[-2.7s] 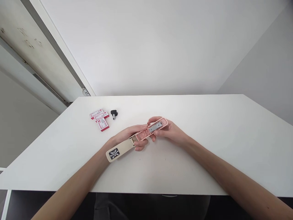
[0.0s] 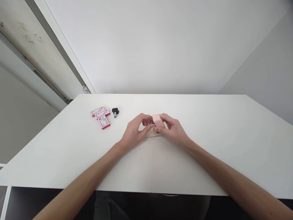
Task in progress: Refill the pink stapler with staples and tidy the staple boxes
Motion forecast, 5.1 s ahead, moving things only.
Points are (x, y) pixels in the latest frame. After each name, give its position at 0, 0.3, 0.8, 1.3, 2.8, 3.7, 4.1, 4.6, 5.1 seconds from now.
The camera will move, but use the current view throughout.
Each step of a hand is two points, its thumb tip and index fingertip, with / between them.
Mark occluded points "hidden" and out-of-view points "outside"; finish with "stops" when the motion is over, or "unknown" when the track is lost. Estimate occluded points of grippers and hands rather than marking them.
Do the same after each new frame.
pink and cream stapler: (156, 125) (156, 125) (159, 124) (163, 125) (160, 123) stops
red and white staple box: (104, 122) (104, 122) (104, 122) (104, 122) (104, 122) (102, 124) (101, 138) (127, 154) (133, 154)
red and white staple box: (103, 114) (103, 114) (103, 114) (103, 114) (103, 114) (102, 114) (105, 123) (133, 135) (140, 135)
red and white staple box: (98, 111) (98, 111) (98, 111) (98, 111) (98, 111) hidden hidden (121, 132) (128, 132)
left hand: (153, 124)/(151, 122) (153, 123)/(151, 123) (154, 125)/(150, 126) (156, 130)/(154, 128) (150, 125)/(146, 118) (106, 117)/(101, 109) (106, 130)/(105, 120) (125, 137)/(131, 129) (130, 137)/(136, 130)
right hand: (153, 128)/(152, 122) (155, 125)/(151, 119) (162, 120)/(159, 117) (169, 112)/(168, 114) (177, 111)/(176, 109) (158, 136)/(156, 138) (158, 139)/(154, 141) (156, 141)/(152, 143) (145, 173)/(132, 156)

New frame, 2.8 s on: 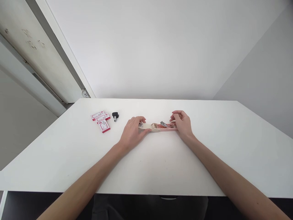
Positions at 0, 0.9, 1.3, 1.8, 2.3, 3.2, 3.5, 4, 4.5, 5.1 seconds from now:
red and white staple box: (104, 126) (103, 128) (101, 141) (127, 157) (133, 157) (138, 153) (139, 155) (141, 140) (139, 138) (136, 135)
red and white staple box: (103, 117) (103, 118) (106, 127) (133, 138) (141, 138) (125, 134) (120, 130) stops
red and white staple box: (98, 115) hidden hidden (122, 135) (129, 135) hidden hidden (103, 137) stops
left hand: (149, 129)/(145, 122) (107, 121)/(103, 113) (107, 133)/(106, 124) (126, 140)/(131, 132) (130, 140)/(136, 134) (122, 143)/(125, 135) (113, 144)/(123, 139) (137, 150)/(137, 136) (133, 143)/(131, 136) (131, 139)/(129, 136)
right hand: (174, 116)/(173, 114) (157, 139)/(154, 141) (156, 142)/(153, 144) (155, 144)/(151, 146) (144, 175)/(132, 158) (144, 165)/(140, 154) (144, 165)/(139, 150) (144, 145)/(144, 138) (145, 146)/(143, 135) (145, 143)/(143, 132)

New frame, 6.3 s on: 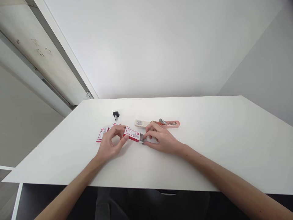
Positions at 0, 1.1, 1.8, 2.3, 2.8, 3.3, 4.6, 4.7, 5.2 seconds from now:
red and white staple box: (132, 134) (132, 130) (139, 135) (137, 136) (124, 128) (121, 129) hidden hidden (115, 127)
red and white staple box: (115, 125) (115, 125) (115, 125) (115, 125) (115, 128) hidden (108, 128) stops
strip of metal staples: (142, 138) (142, 144) (142, 144) (142, 144) (142, 144) (142, 144) (142, 139) (142, 137) (146, 130)
left hand: (128, 136)/(126, 134) (126, 133)/(127, 123) (131, 140)/(135, 127) (133, 142)/(133, 135) (125, 132)/(118, 132) (125, 132)/(125, 126) (133, 126)/(135, 120) (135, 128)/(137, 119) (136, 131)/(140, 123)
right hand: (145, 143)/(144, 141) (146, 133)/(149, 143) (145, 139)/(149, 146) (145, 136)/(153, 146) (144, 139)/(153, 147) (144, 141)/(153, 147) (144, 139)/(144, 139) (144, 137)/(144, 138) (148, 129)/(149, 130)

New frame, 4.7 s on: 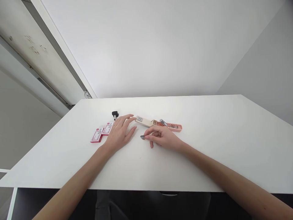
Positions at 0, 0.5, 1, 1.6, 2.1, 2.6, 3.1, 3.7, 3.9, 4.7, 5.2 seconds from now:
pink and cream stapler: (158, 124) (158, 124) (158, 124) (158, 124) (158, 124) (153, 124) (151, 124) (150, 123) (150, 123) (151, 121) (151, 124)
strip of metal staples: (142, 137) (146, 130) (145, 134) (141, 144) (141, 143) (149, 127) (158, 119) (157, 120) (157, 120) hidden hidden
left hand: (135, 128)/(137, 119) (136, 131)/(140, 123) (141, 135)/(141, 134) (138, 132)/(141, 131) (137, 131)/(141, 121) (137, 133)/(143, 126) (135, 133)/(142, 127) (135, 132)/(141, 127) (135, 132)/(142, 127) (137, 133)/(142, 130) (142, 138)/(144, 127)
right hand: (145, 138)/(144, 138) (149, 129)/(149, 130) (146, 133)/(147, 131) (142, 147)/(142, 140) (141, 144)/(141, 144) (151, 128)/(147, 128) (163, 117)/(159, 118) (161, 120)/(158, 121) (161, 120)/(158, 121) (168, 106)/(167, 106) (154, 124)/(151, 119)

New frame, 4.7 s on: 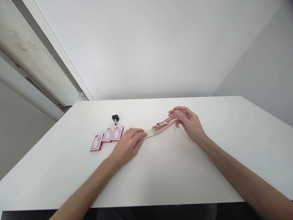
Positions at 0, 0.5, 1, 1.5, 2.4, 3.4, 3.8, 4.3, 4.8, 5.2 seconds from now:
pink and cream stapler: (158, 128) (160, 132) (157, 136) (156, 132) (161, 131) (158, 130) stops
red and white staple box: (117, 133) (117, 133) (117, 133) (117, 133) (117, 133) (148, 134) (148, 135) (149, 137) (150, 144) (150, 144)
red and white staple box: (108, 134) (108, 134) (108, 134) (108, 134) (107, 136) (138, 135) (138, 136) (139, 136) (149, 136) (148, 140)
red and white staple box: (97, 142) (97, 142) (97, 142) (97, 142) hidden (133, 139) (132, 139) (131, 137) (140, 134) (148, 133)
left hand: (142, 139)/(147, 135) (148, 145)/(149, 132) (149, 148)/(145, 123) (147, 142)/(144, 125) (116, 149)/(113, 134) (147, 144)/(141, 123) (146, 143)/(142, 124) (147, 145)/(140, 123) (156, 149)/(147, 120) (162, 143)/(150, 118)
right hand: (177, 110)/(173, 110) (161, 130)/(158, 124) (155, 139)/(151, 132) (157, 136)/(151, 122) (162, 155)/(155, 117) (161, 150)/(160, 139) (159, 149)/(154, 135) (163, 125)/(157, 122) (161, 126)/(154, 126) (162, 125)/(157, 130)

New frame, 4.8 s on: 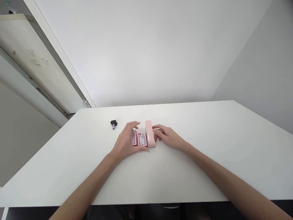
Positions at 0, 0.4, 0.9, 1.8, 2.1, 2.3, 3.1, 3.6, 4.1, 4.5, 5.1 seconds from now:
red and white staple box: (142, 139) (142, 143) (143, 146) stops
red and white staple box: (134, 137) (141, 136) stops
black-headed keys: (114, 124) (114, 124) (114, 124) (114, 124) (114, 124) (114, 124) (114, 124) (114, 124) (114, 124) (118, 126) (124, 127)
left hand: (149, 151)/(141, 124) (154, 145)/(144, 123) (143, 133)/(139, 128) (146, 151)/(143, 135) (147, 150)/(143, 136) (147, 149)/(144, 136) (147, 147)/(144, 134) (136, 129)/(137, 126) (127, 121)/(132, 125) (120, 123)/(120, 122) (122, 131)/(125, 120)
right hand: (154, 130)/(149, 130) (154, 129)/(151, 134) (155, 130)/(150, 131) (154, 132)/(150, 132) (154, 133)/(150, 133) (154, 132)/(150, 133) (154, 133)/(150, 133) (155, 132)/(151, 132) (151, 138)/(148, 127) (134, 145)/(128, 132) (161, 122)/(159, 118)

